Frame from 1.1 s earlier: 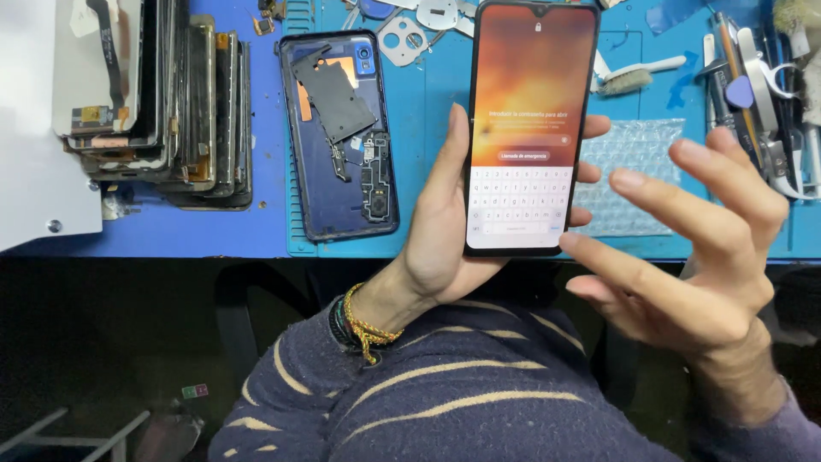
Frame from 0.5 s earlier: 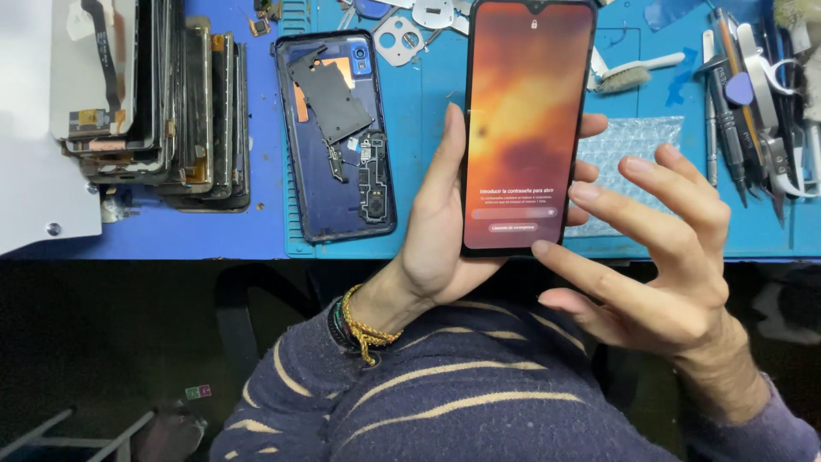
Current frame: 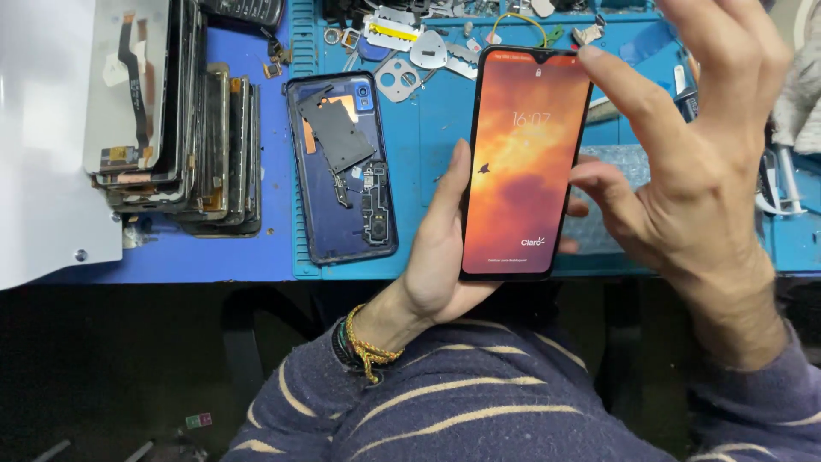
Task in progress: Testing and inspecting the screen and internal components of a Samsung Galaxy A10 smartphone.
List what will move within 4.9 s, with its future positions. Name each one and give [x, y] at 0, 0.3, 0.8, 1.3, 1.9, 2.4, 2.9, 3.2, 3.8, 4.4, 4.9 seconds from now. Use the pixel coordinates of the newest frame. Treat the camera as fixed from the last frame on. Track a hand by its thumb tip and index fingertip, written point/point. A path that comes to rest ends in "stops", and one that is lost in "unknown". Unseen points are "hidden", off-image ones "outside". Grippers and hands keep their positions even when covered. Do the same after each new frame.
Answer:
Samsung smartphone with back cover removed: [525, 163] [527, 160] [524, 162] [523, 160] [522, 160] [522, 162] [523, 159] [526, 160] [541, 156] [572, 123] [649, 127]
left hand: [458, 143]/[557, 150] [457, 136]/[556, 136] [458, 136]/[559, 137] [455, 138]/[558, 141] [454, 142]/[562, 147] [458, 137]/[559, 137] [456, 135]/[561, 136] [460, 133]/[564, 133] [460, 137]/[583, 113] [483, 135]/[551, 158] [450, 172]/[445, 78]
right hand: [555, 166]/[589, 61] [548, 193]/[576, 105] [580, 205]/[607, 138] [566, 232]/[599, 165] [537, 298]/[544, 235] [570, 240]/[611, 151] [588, 216]/[640, 146] [594, 202]/[646, 156] [635, 216]/[586, 208] [705, 164]/[551, 167] [774, 220]/[651, 129]

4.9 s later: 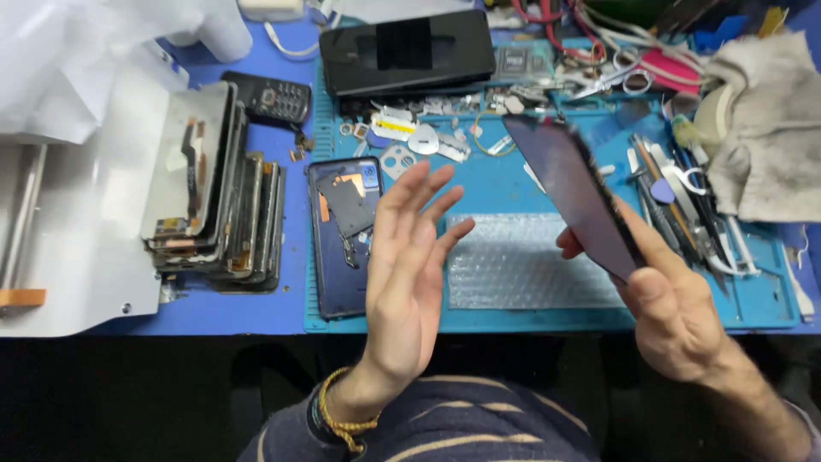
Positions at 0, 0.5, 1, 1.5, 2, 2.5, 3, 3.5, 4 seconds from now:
Samsung smartphone with back cover removed: [577, 196] [527, 255] [524, 270] stops
left hand: [424, 229]/[422, 164] [448, 340]/[424, 301] [469, 361]/[482, 343] [479, 344]/[497, 318] [483, 344]/[500, 313] stops
right hand: [665, 260]/[583, 197] [574, 306]/[515, 264] [578, 315]/[516, 276] [553, 285]/[524, 239] [516, 246]/[486, 237] [533, 245]/[492, 225] [530, 247]/[490, 229] [519, 244]/[485, 227] [520, 237]/[483, 227]

